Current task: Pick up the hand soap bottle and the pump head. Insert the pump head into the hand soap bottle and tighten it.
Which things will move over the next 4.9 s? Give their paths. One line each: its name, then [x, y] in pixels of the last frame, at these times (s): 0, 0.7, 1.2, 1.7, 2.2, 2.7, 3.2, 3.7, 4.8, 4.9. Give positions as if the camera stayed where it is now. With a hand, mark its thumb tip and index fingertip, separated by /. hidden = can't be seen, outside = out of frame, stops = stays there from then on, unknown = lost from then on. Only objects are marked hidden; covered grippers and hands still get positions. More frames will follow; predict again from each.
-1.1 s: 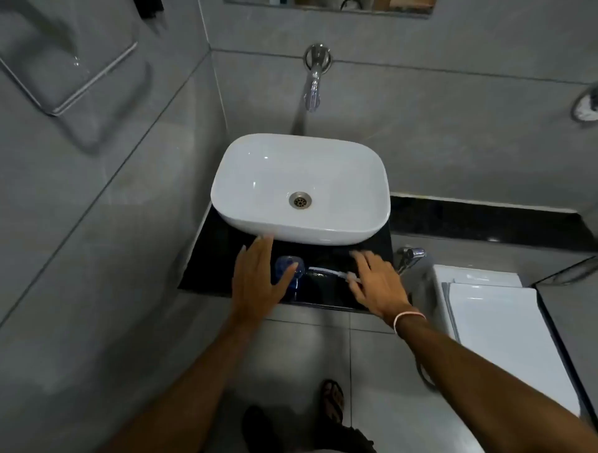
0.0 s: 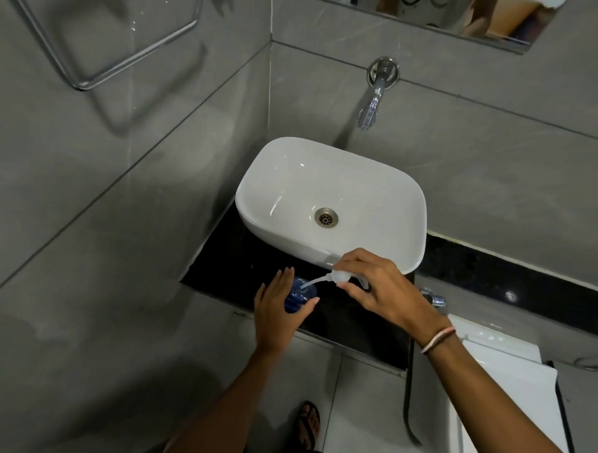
white pump head with tube: [338, 276] [305, 283] [302, 284] [302, 281] [306, 281] [303, 284] [302, 283] [301, 282] [301, 283] [301, 275]
right hand: [338, 282]/[330, 269] [291, 294]/[306, 277] [297, 296]/[307, 275] [298, 296]/[304, 278] [299, 296]/[305, 276] [290, 296]/[301, 273] [296, 296]/[298, 278] [292, 293]/[294, 278] [293, 280]/[294, 274] [296, 266]/[298, 262]

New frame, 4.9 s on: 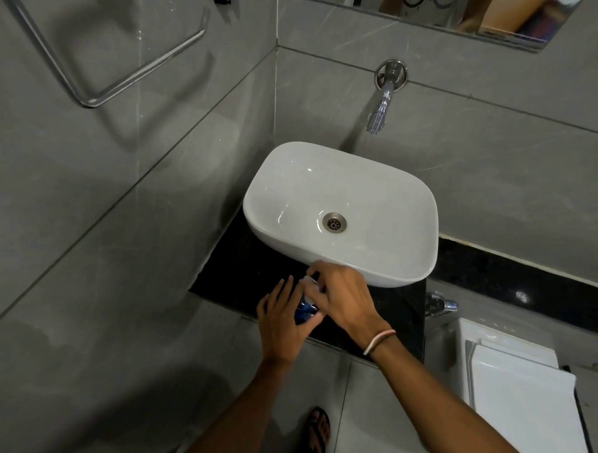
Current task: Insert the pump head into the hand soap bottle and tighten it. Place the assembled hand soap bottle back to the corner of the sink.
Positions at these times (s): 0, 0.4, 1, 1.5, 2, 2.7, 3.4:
blue hand soap bottle: [306, 309] [307, 308] [305, 310] [304, 309] [304, 310] [306, 309] [228, 267]
white pump head with tube: [311, 285] [313, 293] [314, 292] [312, 293] [312, 293] [312, 292] [224, 254]
left hand: [323, 313]/[299, 285] [326, 312]/[301, 284] [319, 315]/[300, 284] [320, 319]/[299, 286] [320, 319]/[299, 285] [319, 314]/[299, 283] [244, 272]/[221, 256]
right hand: [307, 275]/[308, 271] [322, 300]/[304, 283] [306, 298]/[307, 290] [306, 311]/[309, 293] [310, 307]/[306, 280] [310, 303]/[309, 282] [306, 270]/[323, 230]

